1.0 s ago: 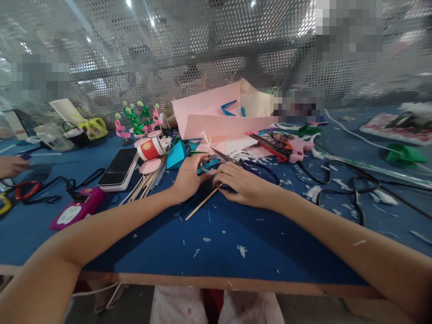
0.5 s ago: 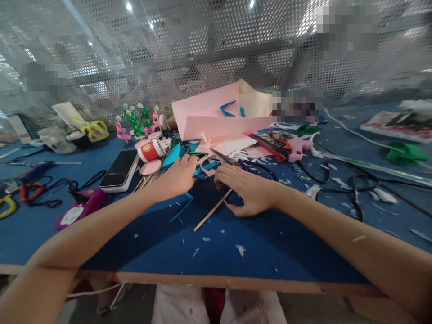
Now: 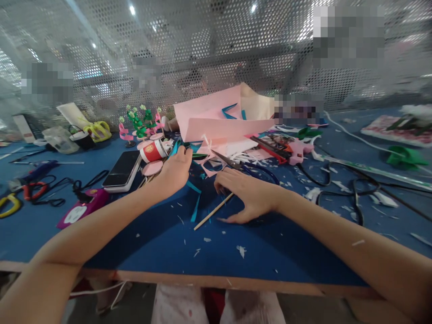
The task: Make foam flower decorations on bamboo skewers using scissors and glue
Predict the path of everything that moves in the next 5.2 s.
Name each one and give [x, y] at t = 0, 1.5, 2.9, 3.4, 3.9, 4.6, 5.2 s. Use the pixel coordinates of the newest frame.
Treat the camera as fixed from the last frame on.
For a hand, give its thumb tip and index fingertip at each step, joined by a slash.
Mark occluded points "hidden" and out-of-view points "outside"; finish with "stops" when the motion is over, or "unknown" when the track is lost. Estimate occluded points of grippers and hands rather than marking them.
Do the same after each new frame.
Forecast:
bamboo skewer: [214, 211] [225, 146] [204, 148] [215, 128] [228, 120] [233, 131] [221, 144]
large blue-handled scissors: [241, 167] [241, 167] [253, 150] [254, 154] [256, 152] [253, 151] [247, 159]
teal foam offcut strip: [197, 192] [187, 196] [192, 189] [184, 181] [184, 180] [184, 182] [181, 194]
left hand: [182, 165]/[191, 154] [220, 179]/[220, 174] [203, 161]/[206, 151] [202, 153]/[206, 144] [199, 148]/[205, 139] [204, 157]/[205, 139] [209, 164]/[214, 152]
right hand: [224, 218]/[221, 196] [226, 160]/[231, 146] [256, 140]/[246, 158] [280, 143]/[242, 167] [265, 154]/[247, 165] [249, 153]/[252, 169] [238, 162]/[249, 171]

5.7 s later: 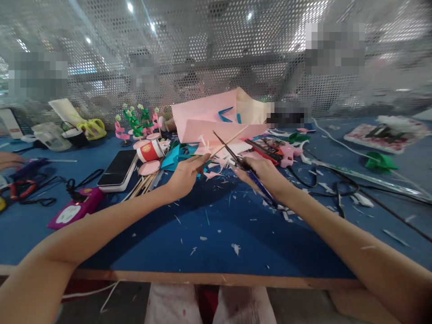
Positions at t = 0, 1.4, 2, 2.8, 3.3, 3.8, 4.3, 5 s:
bamboo skewer: [221, 148] [218, 153] [213, 161] [211, 157] [213, 155] [210, 156] [209, 153] [204, 148]
large blue-handled scissors: [242, 164] [240, 167] [241, 167] [238, 167] [242, 165] [239, 168] [242, 165] [231, 173]
teal foam offcut strip: [198, 176] [178, 197] [179, 193] [180, 190] [180, 190] [180, 192] [181, 188] [179, 192]
left hand: [195, 169]/[213, 156] [210, 166]/[211, 167] [212, 169]/[220, 167] [207, 170]/[213, 169] [213, 164]/[219, 164] [204, 166]/[213, 161] [208, 163]/[215, 164] [195, 157]/[197, 161]
right hand: [231, 170]/[245, 175] [234, 169]/[235, 174] [235, 170]/[236, 175] [233, 170]/[234, 171] [235, 168]/[236, 171] [234, 171]/[237, 170] [234, 169]/[237, 173] [227, 176]/[233, 184]

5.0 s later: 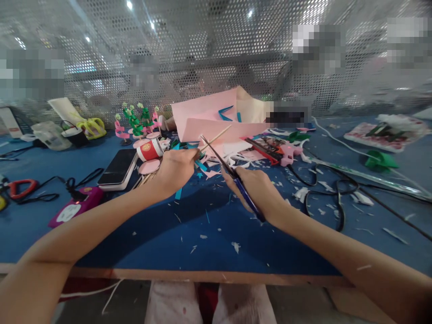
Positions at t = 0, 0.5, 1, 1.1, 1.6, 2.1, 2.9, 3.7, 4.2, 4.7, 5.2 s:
bamboo skewer: [205, 147] [205, 162] [204, 145] [204, 143] [209, 141] [219, 155] [227, 168] [225, 168] [219, 159] [220, 162] [226, 165]
large blue-handled scissors: [231, 172] [240, 168] [234, 168] [233, 166] [239, 166] [239, 171] [239, 173] stops
teal foam offcut strip: [180, 191] [180, 186] [178, 190] [178, 191] [201, 166] [193, 158] stops
left hand: [195, 156]/[197, 159] [210, 167]/[218, 169] [199, 153]/[200, 152] [200, 152]/[200, 152] [200, 155]/[205, 156] [206, 167]/[211, 162] [211, 177]/[215, 175] [209, 178]/[211, 176] [204, 169]/[206, 171] [206, 170]/[205, 173] [206, 175]/[207, 175]
right hand: [227, 175]/[233, 182] [234, 172]/[237, 174] [230, 172]/[236, 175] [229, 171]/[236, 176] [231, 168]/[238, 176] [232, 173]/[236, 175] [228, 183]/[229, 168] [229, 180]/[230, 176] [228, 174]/[232, 175] stops

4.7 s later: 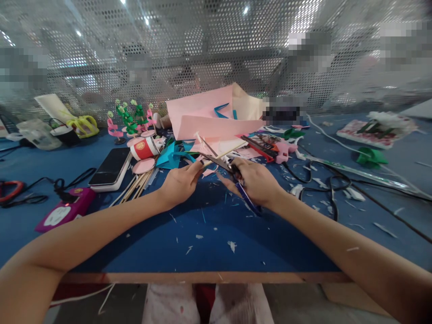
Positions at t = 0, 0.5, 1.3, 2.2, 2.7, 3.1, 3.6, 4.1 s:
bamboo skewer: [216, 160] [222, 163] [215, 154] [217, 159] [223, 165] [218, 159] [218, 161] [223, 165]

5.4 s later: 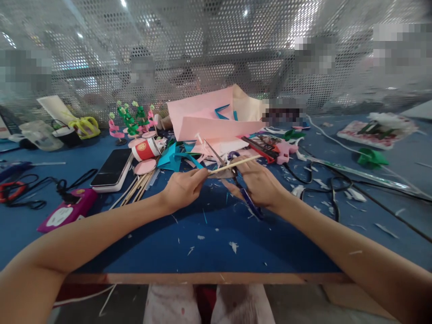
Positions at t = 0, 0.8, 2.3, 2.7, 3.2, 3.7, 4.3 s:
bamboo skewer: [225, 167] [219, 162] [224, 167] [222, 168] [223, 167] [225, 163] [222, 159]
right hand: [225, 180]/[229, 173] [224, 178]/[233, 178] [224, 180]/[231, 173] [222, 182]/[227, 173] [228, 181]/[232, 177] [230, 178]/[235, 176] [234, 175]/[238, 173]

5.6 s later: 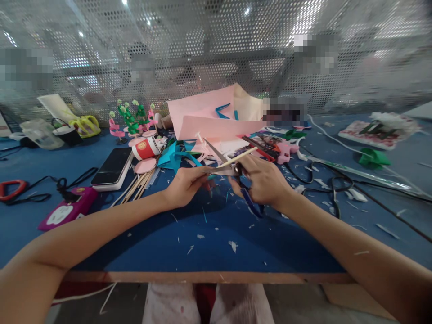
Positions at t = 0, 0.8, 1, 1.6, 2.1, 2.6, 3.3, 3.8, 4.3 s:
bamboo skewer: [225, 164] [219, 158] [220, 156] [216, 152] [213, 150] [214, 151] [219, 154] [217, 152] [216, 151]
left hand: [208, 176]/[216, 181] [207, 168]/[212, 167] [208, 168]/[218, 167] [206, 165]/[212, 162] [202, 162]/[207, 159] [203, 163]/[208, 158] [206, 165]/[210, 162] [202, 165]/[215, 163] [203, 163]/[211, 160]

